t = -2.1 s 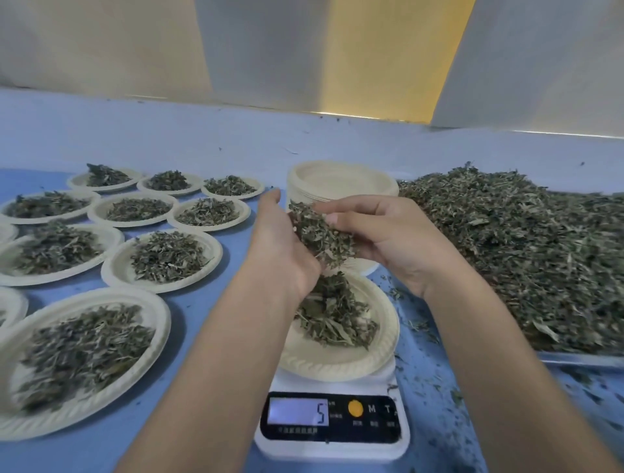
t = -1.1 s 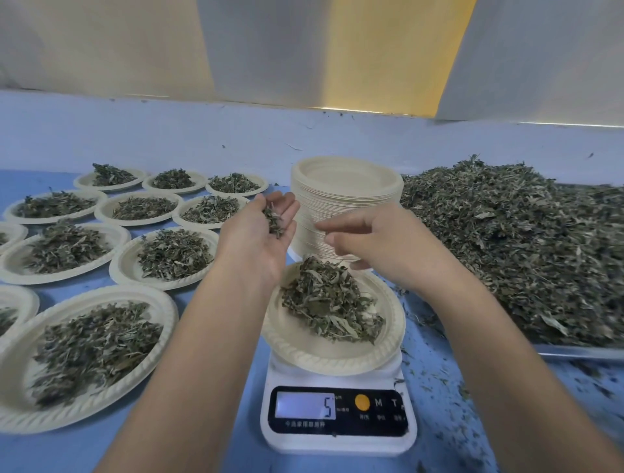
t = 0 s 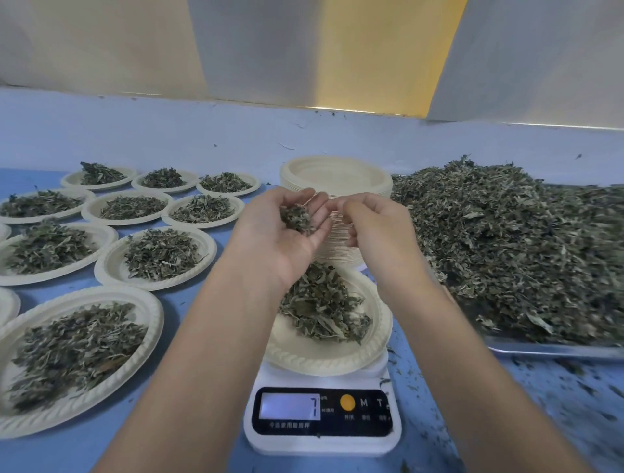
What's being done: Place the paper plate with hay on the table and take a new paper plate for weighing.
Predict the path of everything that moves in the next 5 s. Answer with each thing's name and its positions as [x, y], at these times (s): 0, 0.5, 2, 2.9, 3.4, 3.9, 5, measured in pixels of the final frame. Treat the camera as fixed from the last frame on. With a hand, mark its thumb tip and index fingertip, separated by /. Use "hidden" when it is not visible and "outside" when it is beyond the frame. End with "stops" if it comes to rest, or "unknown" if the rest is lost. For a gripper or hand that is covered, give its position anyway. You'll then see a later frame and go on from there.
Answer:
small handful of hay: [296, 217] [439, 241] hidden [318, 220] [306, 226] [300, 226] [269, 227]
left hand: [310, 197]/[323, 191] [439, 211]/[448, 216] [253, 206]/[276, 195] [294, 198]/[325, 198] [301, 199]/[325, 197] [300, 205]/[318, 201] [274, 221]/[286, 204]
right hand: [341, 203]/[324, 212] [466, 221]/[447, 215] [281, 280]/[272, 249] [311, 206]/[305, 182] [305, 212]/[288, 205] [300, 220]/[299, 192] [308, 263]/[306, 251]

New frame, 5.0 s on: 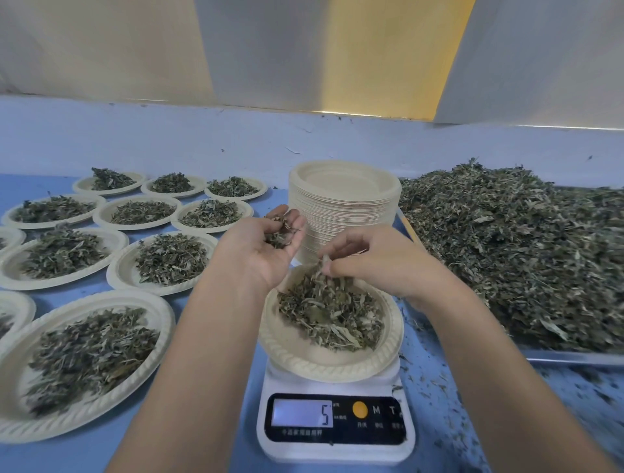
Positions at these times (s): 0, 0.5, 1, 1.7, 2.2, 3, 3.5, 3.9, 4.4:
small handful of hay: [279, 232] [289, 232] [304, 230] [308, 232] [280, 234] [277, 236] [314, 231] [444, 242] hidden
left hand: [284, 226]/[296, 210] [300, 220]/[309, 207] [311, 205]/[327, 204] [312, 217]/[329, 204] [286, 223]/[297, 201] [286, 226]/[297, 205] [323, 215]/[342, 199] [444, 215]/[454, 206] [479, 208]/[482, 238]
right hand: [318, 268]/[316, 256] [324, 226]/[321, 216] [303, 228]/[314, 204] [313, 229]/[313, 218] [317, 230]/[322, 221] [308, 248]/[311, 244] [340, 212]/[327, 210] [457, 218]/[448, 209] [493, 247]/[479, 232]

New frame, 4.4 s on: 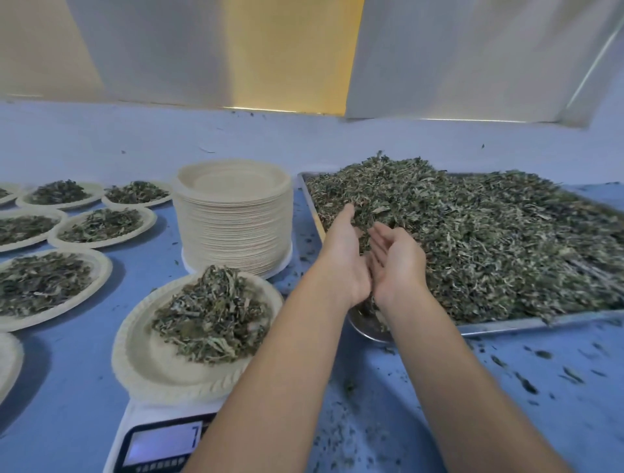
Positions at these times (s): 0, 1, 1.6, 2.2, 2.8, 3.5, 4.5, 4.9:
paper plate with hay: [199, 335] [202, 334] [151, 315] outside outside outside outside outside
left hand: [356, 201]/[371, 228] [133, 274]/[152, 261] [95, 284]/[105, 252] outside outside outside outside outside
right hand: [379, 236]/[368, 223] [279, 265]/[259, 252] [227, 268]/[202, 251] outside outside outside outside outside

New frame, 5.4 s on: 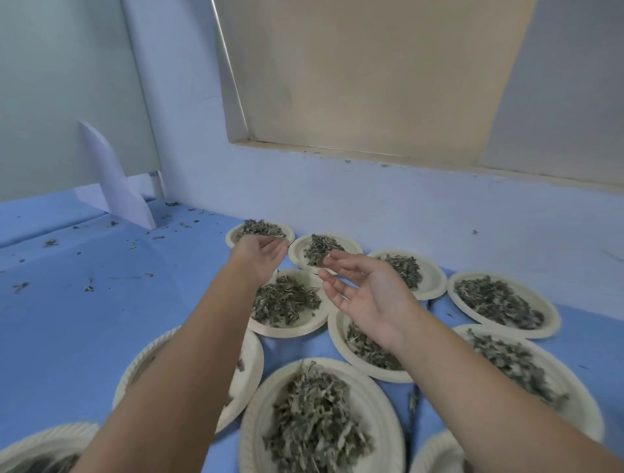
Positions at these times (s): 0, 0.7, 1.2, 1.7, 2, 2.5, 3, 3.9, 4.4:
left hand: [270, 244]/[280, 242] outside unknown

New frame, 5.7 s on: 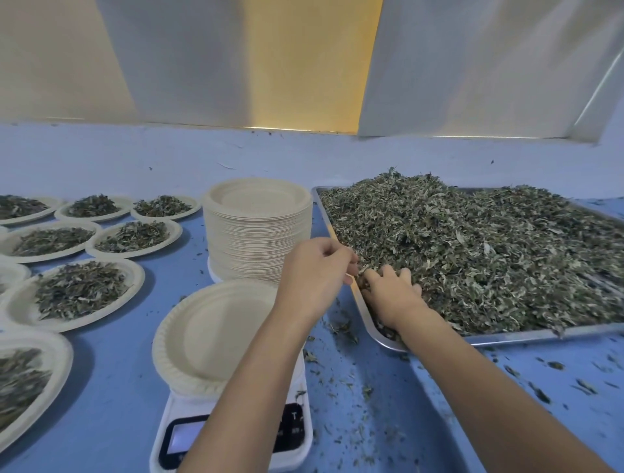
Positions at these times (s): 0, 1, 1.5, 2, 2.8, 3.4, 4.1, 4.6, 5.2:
large handful of hay: hidden [385, 249] [268, 229] [229, 276] [227, 280] [190, 263] [195, 266] [202, 270] [199, 272]
left hand: [346, 246]/[362, 262] [340, 226]/[348, 236] [225, 235]/[257, 240] [188, 235]/[222, 242] [198, 246]/[214, 246] [174, 240]/[178, 234] [182, 241]/[191, 233] [186, 242]/[198, 237] [185, 251]/[192, 241]
right hand: [368, 291]/[367, 276] [394, 216]/[395, 212] [267, 194]/[261, 196] [214, 271]/[201, 264] [203, 280]/[197, 251] [202, 309]/[209, 269] [242, 265]/[230, 247] [212, 259]/[210, 242] [215, 321]/[213, 308]

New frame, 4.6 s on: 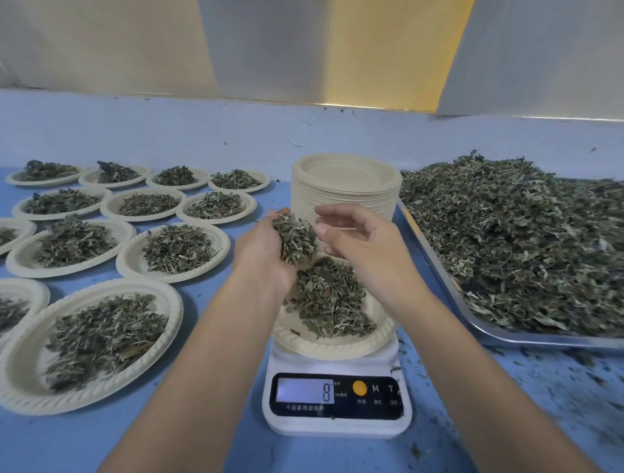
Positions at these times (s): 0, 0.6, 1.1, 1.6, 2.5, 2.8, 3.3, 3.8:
large handful of hay: [295, 239] [290, 241] [297, 244] [316, 239] [286, 233] [299, 239] [309, 235] [308, 232]
left hand: [283, 210]/[295, 207] [279, 220]/[286, 211] [274, 228]/[284, 221] [322, 194]/[322, 215] [280, 183]/[290, 204] [295, 192]/[311, 209] [300, 190]/[311, 200] [307, 191]/[318, 212]
right hand: [315, 227]/[314, 211] [311, 288]/[310, 275] [326, 226]/[332, 218] [315, 234]/[324, 219] [334, 227]/[328, 226] [313, 228]/[320, 202] [305, 233]/[304, 205] [311, 230]/[309, 217]

